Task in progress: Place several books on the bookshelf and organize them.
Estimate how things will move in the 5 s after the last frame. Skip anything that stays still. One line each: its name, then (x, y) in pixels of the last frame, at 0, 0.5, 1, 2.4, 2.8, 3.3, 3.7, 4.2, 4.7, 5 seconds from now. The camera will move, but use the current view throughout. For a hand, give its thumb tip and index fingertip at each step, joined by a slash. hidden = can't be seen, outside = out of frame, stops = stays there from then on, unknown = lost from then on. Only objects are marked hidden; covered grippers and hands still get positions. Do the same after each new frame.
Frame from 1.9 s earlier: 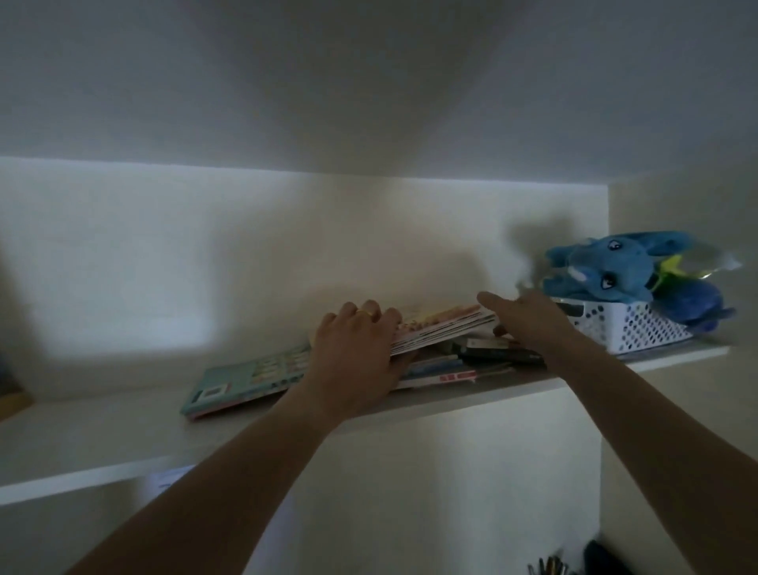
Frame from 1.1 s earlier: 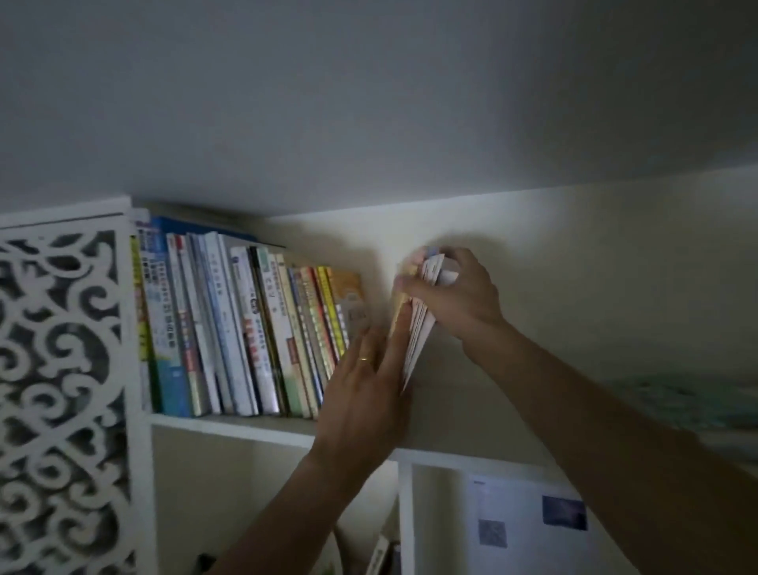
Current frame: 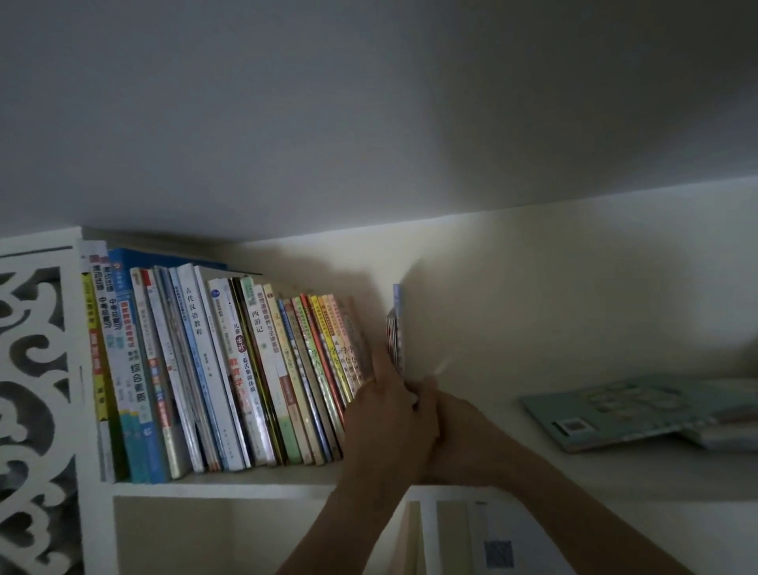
blue storybook: (399, 338) (462, 374) (432, 382) (383, 368) stops
stack of thin illustrated picture books: (391, 344) (392, 363) (356, 399) (477, 379) (561, 434) outside outside hidden hidden hidden
left hand: (427, 373)/(393, 335) (420, 376)/(406, 340) (369, 389)/(356, 361) (461, 384)/(442, 362) (541, 460)/(529, 430) outside unknown
right hand: (390, 455)/(385, 410) (471, 359)/(486, 331) (456, 360)/(450, 345) (512, 396)/(524, 377) (634, 440)/(622, 418) unknown

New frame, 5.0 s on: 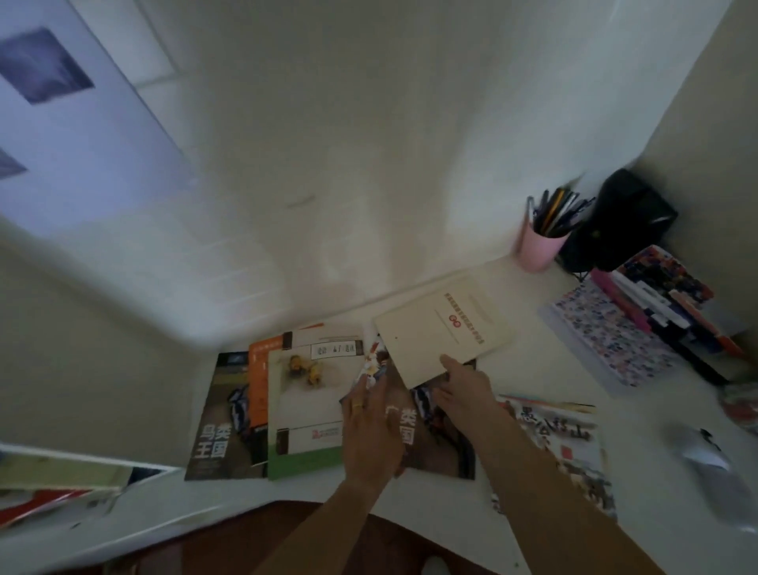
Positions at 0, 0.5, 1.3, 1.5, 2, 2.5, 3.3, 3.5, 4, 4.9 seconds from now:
left hand: (388, 409)/(382, 379) (395, 359)/(400, 354) unknown
right hand: (436, 360)/(436, 361) (434, 334)/(445, 327) unknown

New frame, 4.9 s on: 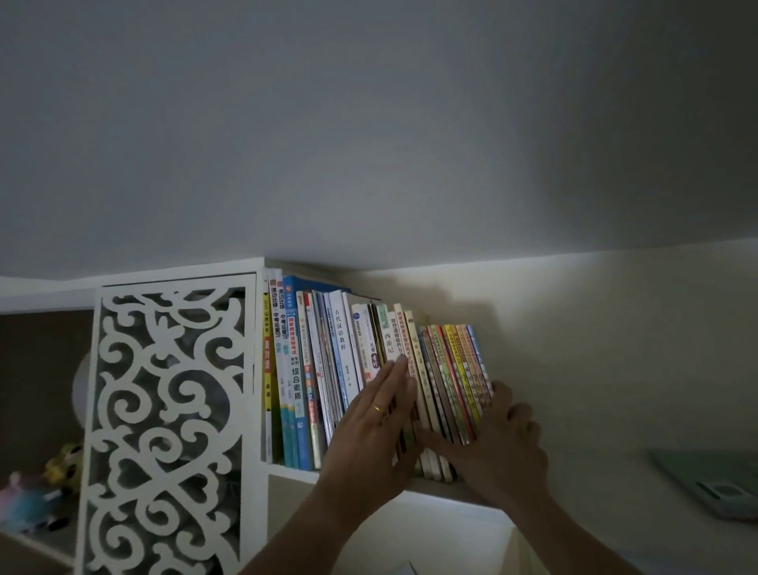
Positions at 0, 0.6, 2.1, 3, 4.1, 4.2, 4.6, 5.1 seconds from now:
blue storybook: (480, 362) (480, 362) (480, 362) hidden (538, 342) (544, 341) (480, 343) (491, 395)
orange and white textbook: hidden (401, 385) (395, 362) (407, 366) (419, 349) (426, 348) (414, 340) (414, 340)
bunch of small books with colorful spines: (456, 379) (456, 379) (456, 379) (513, 359) (504, 363) (508, 361) (448, 364) (461, 373)
left hand: (425, 439)/(413, 372) (396, 348)/(392, 298) (412, 388)/(380, 357) (401, 387)/(368, 320) (458, 442)/(425, 366) (458, 442)/(428, 363) (451, 463)/(418, 364) (494, 443)/(478, 375)
right hand: (419, 433)/(491, 390) (432, 456)/(489, 401) (443, 407)/(503, 382) (473, 390)/(533, 374) (459, 391)/(518, 368) (457, 387)/(518, 371) (424, 388)/(479, 367) (496, 416)/(528, 373)

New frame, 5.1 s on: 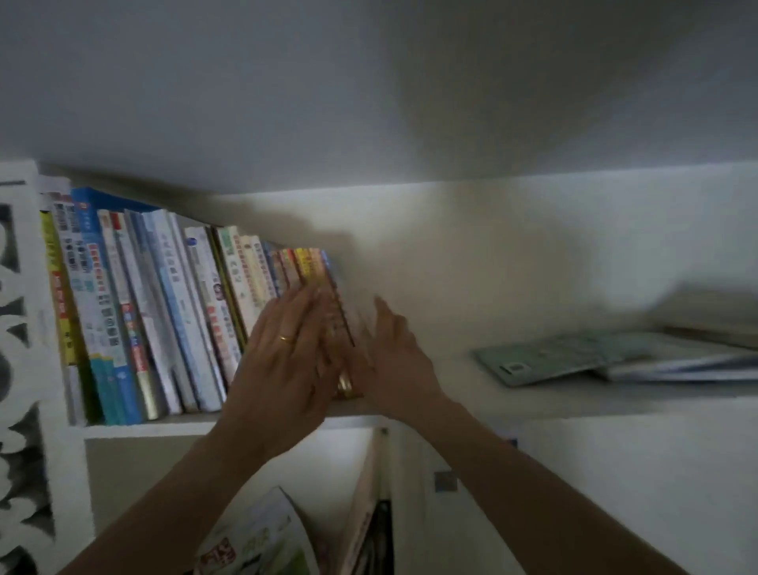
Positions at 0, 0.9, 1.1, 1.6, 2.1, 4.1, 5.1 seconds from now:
pair of teal and pink books: (557, 357) (662, 314) (687, 332) (501, 291) (389, 295) (340, 290) (340, 290)
green textbook and orange-white textbook held together: (711, 334) outside outside outside (555, 285) (438, 289) (411, 281)
cream book with red title: (675, 356) (675, 356) (675, 356) (675, 356) (675, 356) (431, 304) (397, 304)
left hand: (339, 358)/(324, 295) (643, 334)/(627, 323) (699, 343)/(655, 326) (509, 301)/(487, 302) (393, 304)/(372, 305) (417, 333)/(379, 292) (425, 333)/(387, 309)
right hand: (343, 334)/(375, 292) outside outside (743, 223)/(719, 209) (549, 268)/(527, 252) (432, 325)/(466, 285) (414, 331)/(408, 311)

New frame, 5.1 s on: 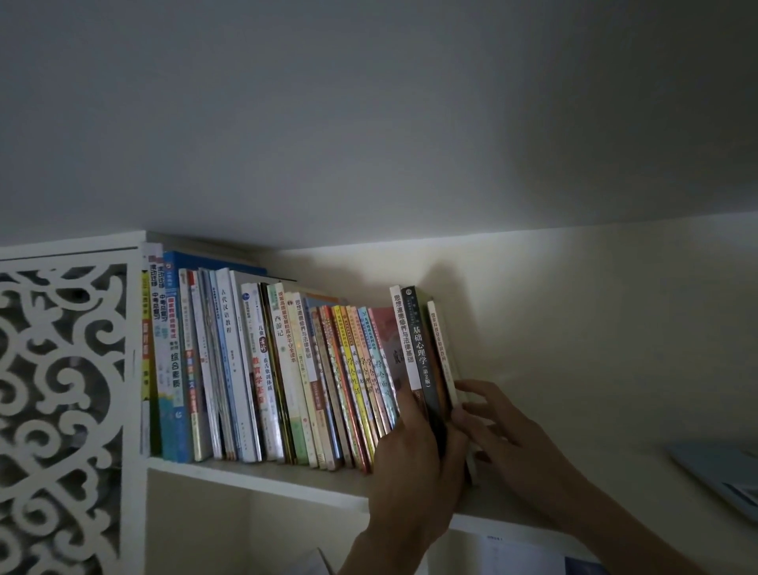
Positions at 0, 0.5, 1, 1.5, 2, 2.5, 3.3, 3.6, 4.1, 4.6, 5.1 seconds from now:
cream book with red title: (298, 373) (298, 373) (298, 373) (298, 373) (300, 359) (372, 367) (319, 342) (310, 347) (310, 347) (317, 365) (316, 363)
orange and white textbook: (319, 379) (319, 379) (319, 379) (319, 379) (326, 352) (411, 360) (341, 345) (334, 379) stops
pair of teal and pink books: (385, 356) (385, 356) (385, 356) (385, 356) (389, 322) (474, 323) (405, 320) (388, 332) (387, 347) stops
green textbook and orange-white textbook held together: (420, 362) (443, 357) (322, 368) (96, 412) (143, 401) (290, 347) (296, 350) (292, 333) (295, 382) stops
cream book with red title: (448, 368) (466, 357) (427, 386) (385, 349) (399, 379) (405, 353) (414, 309) (398, 327) (403, 343) stops
bunch of small books with colorful spines: (351, 382) (351, 382) (341, 363) (332, 344) (352, 341) (437, 340) (367, 337) (352, 345) (347, 361) stops
left hand: (464, 412)/(426, 376) (463, 399)/(425, 363) (331, 418)/(298, 354) (86, 446)/(72, 391) (143, 425)/(116, 378) (293, 350)/(267, 314) (330, 386)/(273, 340) (329, 385)/(293, 331) (317, 339)/(306, 302) (312, 324)/(296, 272) (318, 366)/(294, 316)
right hand: (454, 407)/(450, 382) (473, 393)/(460, 379) (413, 392)/(421, 383) (265, 394)/(371, 320) (305, 391)/(391, 322) (383, 390)/(477, 314) (324, 370)/(426, 312) (323, 366)/(405, 339) (365, 377)/(408, 377) (319, 423)/(417, 355) (324, 427)/(413, 347)

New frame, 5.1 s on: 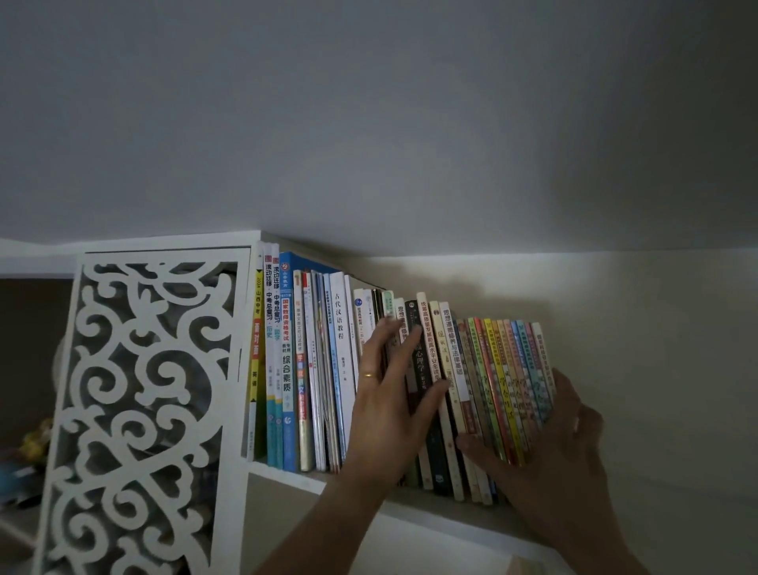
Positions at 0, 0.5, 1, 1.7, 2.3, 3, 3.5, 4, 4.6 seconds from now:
cream book with red title: (437, 379) (447, 361) (402, 390) (401, 389) (435, 353) (399, 306) (399, 340) (399, 340) hidden
orange and white textbook: (465, 397) (482, 379) (459, 373) (534, 373) (531, 366) (460, 389) (460, 389) (460, 389) hidden
pair of teal and pink books: (533, 370) (556, 365) (527, 359) (610, 347) (606, 345) (531, 373) (531, 373) (531, 373) hidden
green textbook and orange-white textbook held together: (424, 397) (424, 397) (450, 389) (487, 378) (483, 372) (437, 391) (437, 391) (437, 391) hidden
cream book with red title: (545, 365) (570, 361) (542, 355) (587, 348) (623, 342) (544, 382) stops
bunch of small books with colorful spines: (500, 385) (521, 380) (491, 376) (575, 362) (569, 361) (498, 389) (498, 389) (498, 389) hidden
left hand: (446, 383)/(421, 328) (466, 406)/(444, 394) (383, 420)/(361, 373) (377, 395)/(357, 350) (452, 385)/(412, 340) (450, 383)/(400, 326) (486, 431)/(446, 349) (705, 523)/(689, 449) outside
right hand: (457, 451)/(548, 371) (469, 444)/(569, 380) (425, 419)/(558, 382) (494, 412)/(631, 358) (478, 406)/(631, 352) (458, 418)/(557, 372) (516, 389)/(550, 401) (700, 501)/(716, 457) outside

